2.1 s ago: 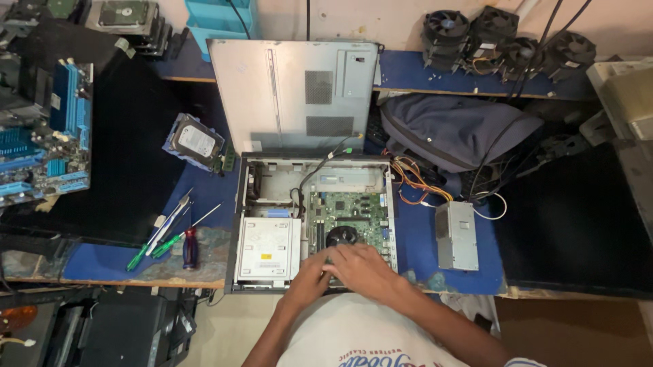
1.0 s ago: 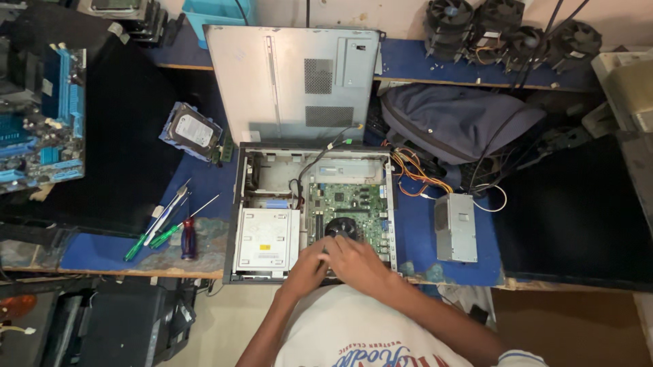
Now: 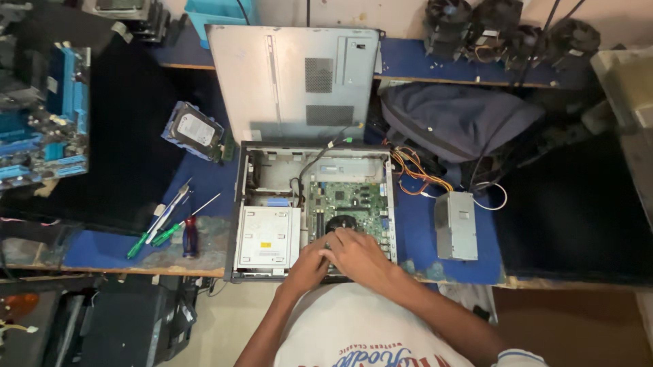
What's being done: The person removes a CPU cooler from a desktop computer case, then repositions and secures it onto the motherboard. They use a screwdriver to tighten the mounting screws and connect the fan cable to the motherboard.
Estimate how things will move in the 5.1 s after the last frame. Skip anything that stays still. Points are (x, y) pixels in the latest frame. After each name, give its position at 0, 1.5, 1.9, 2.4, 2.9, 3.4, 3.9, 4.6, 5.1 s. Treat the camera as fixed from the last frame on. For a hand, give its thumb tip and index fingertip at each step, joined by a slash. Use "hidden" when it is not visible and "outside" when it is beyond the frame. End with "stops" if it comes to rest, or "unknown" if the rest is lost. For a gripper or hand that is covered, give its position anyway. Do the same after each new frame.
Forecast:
right hand: (323, 253)/(334, 243) (343, 260)/(331, 246) (334, 262)/(331, 247) (331, 258)/(333, 245) (334, 258)/(338, 244) (339, 257)/(335, 246) (330, 258)/(335, 243) (339, 260)/(324, 247) (338, 257)/(325, 245)

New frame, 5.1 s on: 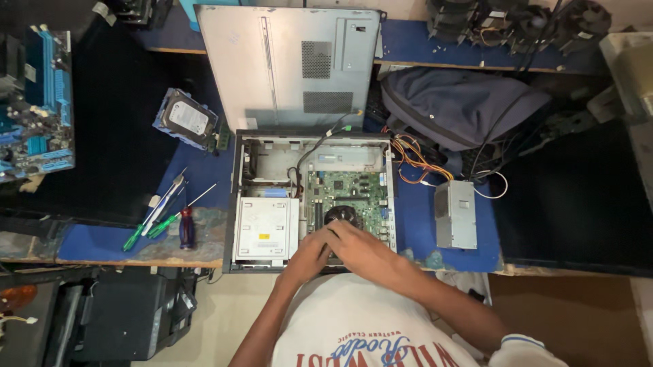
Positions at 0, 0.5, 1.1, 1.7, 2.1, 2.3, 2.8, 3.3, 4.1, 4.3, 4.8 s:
green-handled screwdriver: hidden hidden (328, 237) (321, 241) (324, 237) (330, 234) (391, 227) (394, 242) (375, 246) (369, 244) (368, 241)
left hand: (330, 245)/(333, 237) (330, 246)/(330, 237) (331, 246)/(334, 227) (329, 241)/(327, 232) (328, 244)/(330, 230) (329, 246)/(331, 226) (328, 246)/(327, 234) (327, 249)/(328, 240) (326, 251)/(327, 242) (329, 250)/(330, 241) (368, 250)/(371, 233)
right hand: (338, 248)/(325, 236) (336, 247)/(327, 234) (325, 244)/(335, 232) (344, 247)/(325, 226) (334, 244)/(331, 230) (327, 244)/(339, 230) (395, 228)/(399, 219) (400, 244)/(404, 233) (375, 251)/(385, 243) (367, 247)/(379, 239) (366, 248)/(377, 239)

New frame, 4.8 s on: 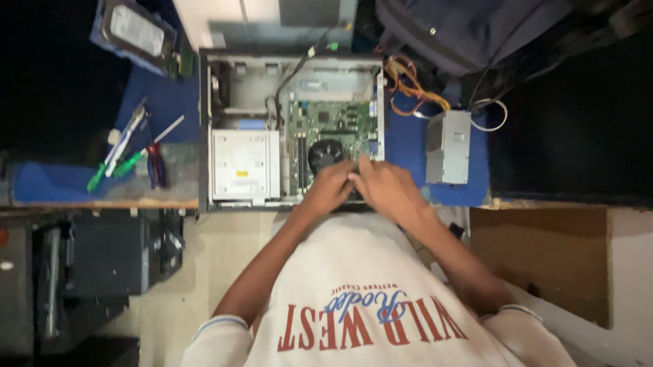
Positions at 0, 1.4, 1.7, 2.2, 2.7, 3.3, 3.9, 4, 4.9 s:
right hand: (353, 178)/(365, 169) (360, 181)/(353, 164) (349, 180)/(355, 170) stops

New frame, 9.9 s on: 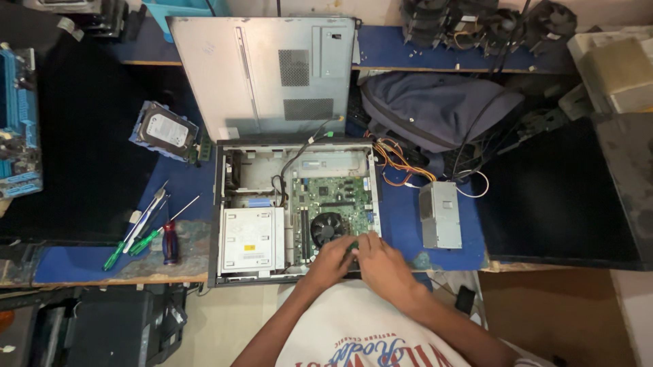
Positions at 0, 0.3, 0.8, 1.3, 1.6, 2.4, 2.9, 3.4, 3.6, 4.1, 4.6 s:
left hand: (353, 254)/(359, 239) (352, 254)/(358, 239) (350, 253)/(354, 240) (351, 252)/(355, 238) (352, 250)/(356, 237) (351, 252)/(355, 236) (351, 251)/(357, 235) (351, 251)/(356, 234) (353, 252)/(357, 237) (354, 247)/(357, 232) (308, 269)/(307, 257)
right hand: (359, 256)/(362, 246) (362, 259)/(357, 242) (361, 262)/(350, 243) (362, 260)/(354, 242) (353, 250)/(361, 239) (366, 264)/(350, 240) (359, 257)/(353, 239) (358, 254)/(355, 239) (357, 253)/(355, 238) (353, 247)/(357, 237) (352, 242)/(349, 227)

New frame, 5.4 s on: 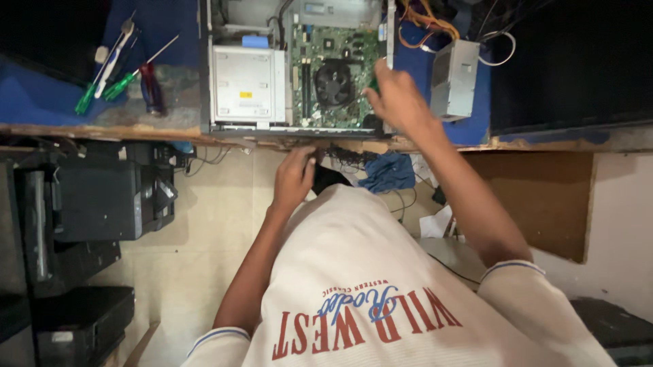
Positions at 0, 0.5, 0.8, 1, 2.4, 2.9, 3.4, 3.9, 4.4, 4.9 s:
green-handled screwdriver: (373, 85) hidden hidden hidden (356, 99) (358, 97) (360, 96) (402, 67) (387, 72) (376, 65)
left hand: (312, 158)/(313, 146) (351, 102)/(353, 86) (351, 105)/(358, 92) (349, 111)/(357, 101) (351, 109)/(365, 92) (352, 108)/(364, 96) (355, 106)/(364, 90) (328, 99)/(316, 64) stops
right hand: (369, 90)/(381, 76) (352, 97)/(357, 83) (366, 105)/(359, 82) (368, 117)/(358, 91) (356, 107)/(367, 97) (368, 122)/(360, 102) (356, 99)/(366, 88) (401, 69)/(414, 56) (385, 73)/(398, 64) (374, 67)/(381, 54)

